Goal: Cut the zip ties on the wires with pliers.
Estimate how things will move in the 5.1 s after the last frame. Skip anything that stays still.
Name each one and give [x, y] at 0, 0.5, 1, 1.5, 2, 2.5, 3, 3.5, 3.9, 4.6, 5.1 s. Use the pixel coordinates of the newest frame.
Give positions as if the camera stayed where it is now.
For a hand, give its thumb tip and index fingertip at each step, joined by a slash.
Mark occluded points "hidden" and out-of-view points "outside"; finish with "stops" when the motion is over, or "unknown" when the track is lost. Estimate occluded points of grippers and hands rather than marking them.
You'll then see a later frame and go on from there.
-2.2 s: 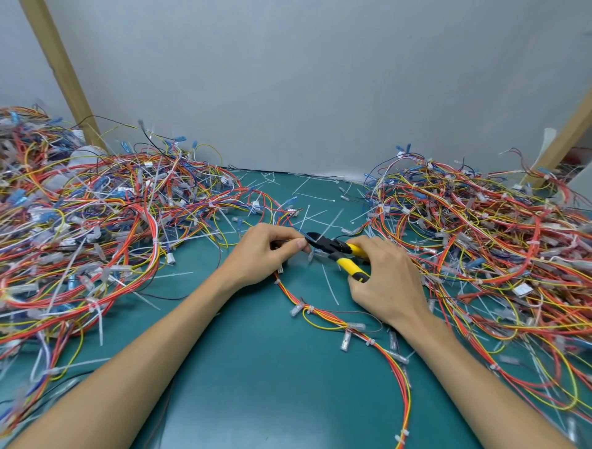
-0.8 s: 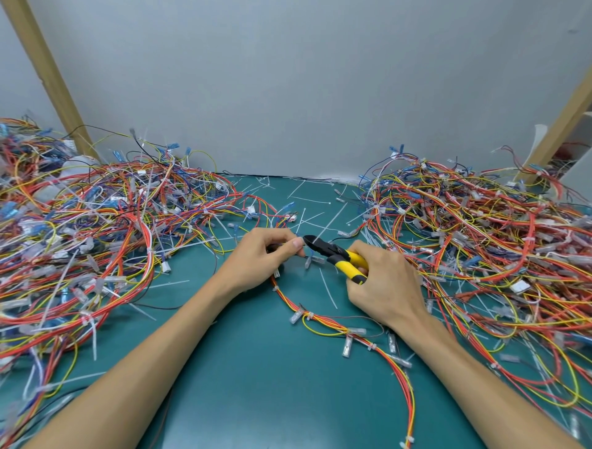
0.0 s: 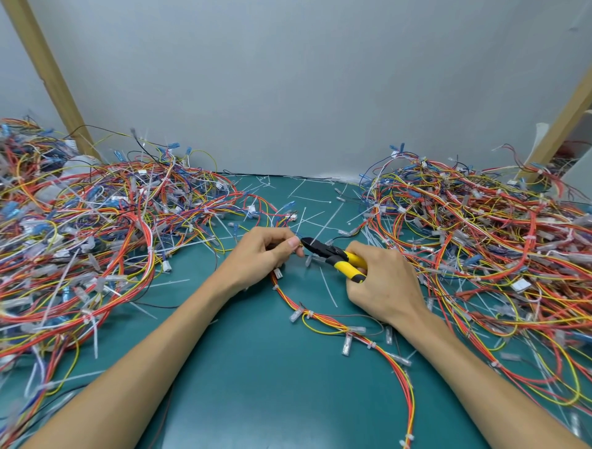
right hand: [349, 274]/[357, 270] [355, 273]/[359, 268] [350, 273]/[350, 264] [347, 270]/[354, 268] [346, 268]/[356, 268] [346, 272]/[346, 253] [351, 273]/[356, 267] [357, 278]/[362, 271] [358, 277]/[364, 270] [357, 277]/[355, 264] [358, 275]/[359, 265]

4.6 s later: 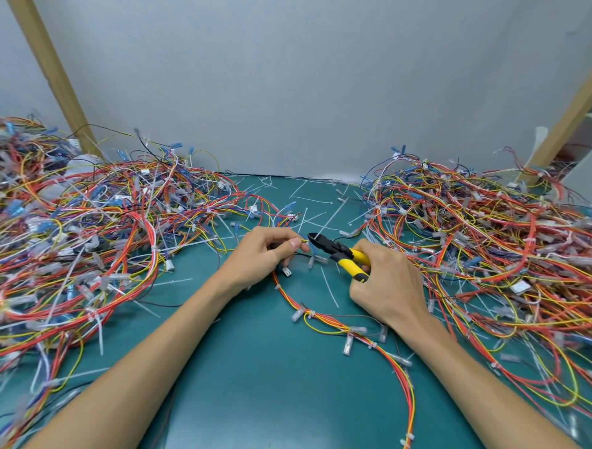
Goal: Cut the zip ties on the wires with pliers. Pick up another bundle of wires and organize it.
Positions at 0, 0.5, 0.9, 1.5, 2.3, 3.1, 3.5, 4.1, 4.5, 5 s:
yellow and black cutting pliers: [347, 258] [347, 256] [357, 244] [357, 245] [349, 285] [358, 292] stops
red and yellow zip-tied wire bundle: [329, 321] [329, 321] [329, 321] [321, 318] [321, 317] [299, 296] [290, 274] [313, 227] [312, 244] [325, 256]
left hand: [299, 237]/[310, 250] [298, 238]/[307, 252] [302, 228]/[303, 258] [262, 221]/[268, 237] [284, 232]/[268, 248] [269, 230]/[270, 223] [259, 200]/[260, 188] [324, 112]/[333, 117] [322, 161]/[322, 159] [327, 161]/[326, 161]
right hand: [359, 278]/[356, 265] [359, 276]/[361, 266] [360, 265]/[359, 244] [351, 266]/[354, 247] [329, 295]/[358, 283] [301, 176]/[281, 175] [292, 218]/[282, 205] [331, 140]/[324, 103] [327, 168]/[314, 146] [330, 167]/[319, 151]

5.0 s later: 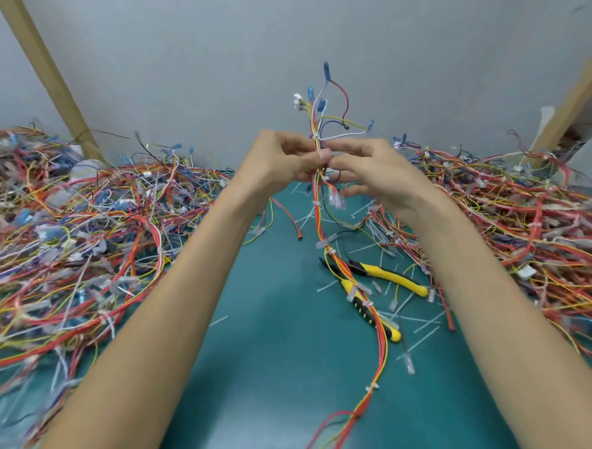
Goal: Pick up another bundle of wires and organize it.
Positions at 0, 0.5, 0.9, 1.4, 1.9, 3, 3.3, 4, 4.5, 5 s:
red and yellow zip-tied wire bundle: [328, 250] [339, 255] [349, 253] [302, 249] [324, 250] [347, 221] [345, 221] [343, 211] [348, 187] [359, 186]
left hand: [326, 155]/[325, 155] [325, 165]/[332, 177] [328, 170]/[329, 183] [292, 155]/[292, 150] [314, 160]/[303, 158] [353, 230]/[376, 223] [349, 227]/[373, 221] [341, 244]/[365, 238] [309, 216]/[319, 201] [322, 207]/[329, 191]
right hand: [329, 161]/[318, 145] [331, 172]/[319, 172] [334, 171]/[328, 185] [331, 191]/[314, 189] [311, 177]/[306, 152] [357, 138]/[353, 113] [356, 138]/[351, 114] [369, 130]/[365, 105] [386, 135]/[375, 107] [394, 126]/[375, 109]

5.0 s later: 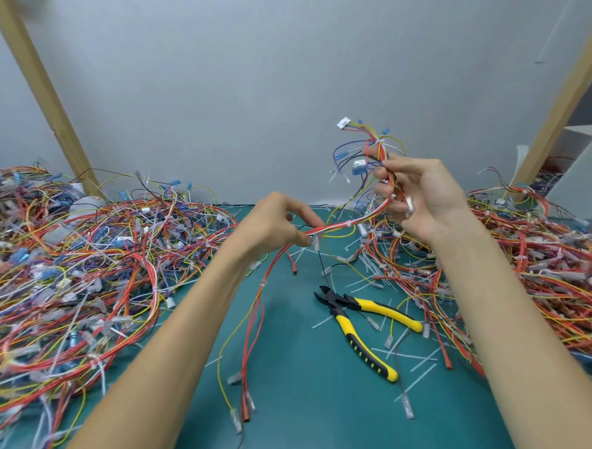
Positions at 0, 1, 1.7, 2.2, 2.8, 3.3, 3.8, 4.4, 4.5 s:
red and yellow zip-tied wire bundle: [350, 223] [358, 213] [340, 204] [347, 191] [363, 204] [385, 213] [461, 270] hidden hidden
left hand: [315, 243]/[321, 228] [293, 183]/[303, 191] [276, 175]/[281, 186] [287, 209]/[286, 214] [341, 280]/[339, 274] [371, 282]/[381, 282] unknown
right hand: [380, 169]/[362, 154] [385, 176]/[359, 177] [375, 165]/[371, 134] [378, 171]/[421, 127] [392, 160]/[437, 118] [403, 151]/[443, 102] [427, 215]/[428, 198] [386, 231]/[387, 209] [345, 232]/[339, 216]

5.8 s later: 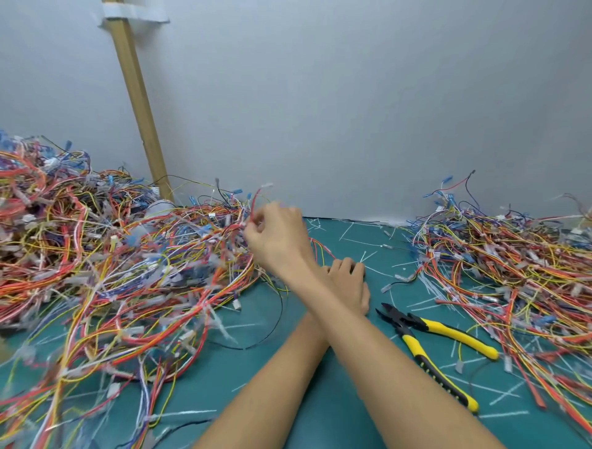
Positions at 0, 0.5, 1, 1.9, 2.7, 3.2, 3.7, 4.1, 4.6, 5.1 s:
red and yellow zip-tied wire bundle: [242, 268] [324, 227] [385, 192] [411, 206] [455, 238] [472, 242] [469, 245] [477, 234] [479, 193] [468, 219]
right hand: [251, 223]/[252, 232] [338, 167]/[337, 176] [439, 147]/[433, 144] [455, 184]/[454, 175] [488, 198]/[472, 200] [496, 192]/[480, 196] [470, 192]/[464, 193] [463, 185]/[452, 187] [470, 176]/[460, 183] [455, 239]/[444, 237]

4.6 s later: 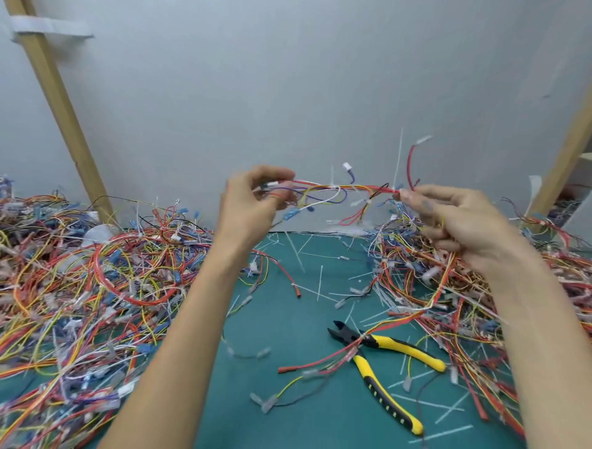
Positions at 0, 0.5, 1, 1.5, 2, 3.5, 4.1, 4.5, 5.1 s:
red and yellow zip-tied wire bundle: [412, 208] [403, 235] [405, 250] [370, 269] [386, 287] [381, 280] [380, 278] [383, 281] [369, 339]
left hand: [286, 188]/[291, 177] [283, 198]/[295, 192] [301, 205]/[317, 203] [296, 216]/[291, 195] [303, 218]/[304, 239] [343, 237]/[345, 231] [330, 262]/[350, 242] [344, 253]/[346, 224] [349, 311]/[342, 295]
right hand: [402, 192]/[396, 198] [391, 257]/[386, 252] [362, 201]/[353, 195] [334, 242]/[332, 236] [354, 246]/[356, 239] [350, 247]/[351, 229] [352, 251]/[349, 238] [357, 244]/[356, 237] [356, 310]/[350, 301]

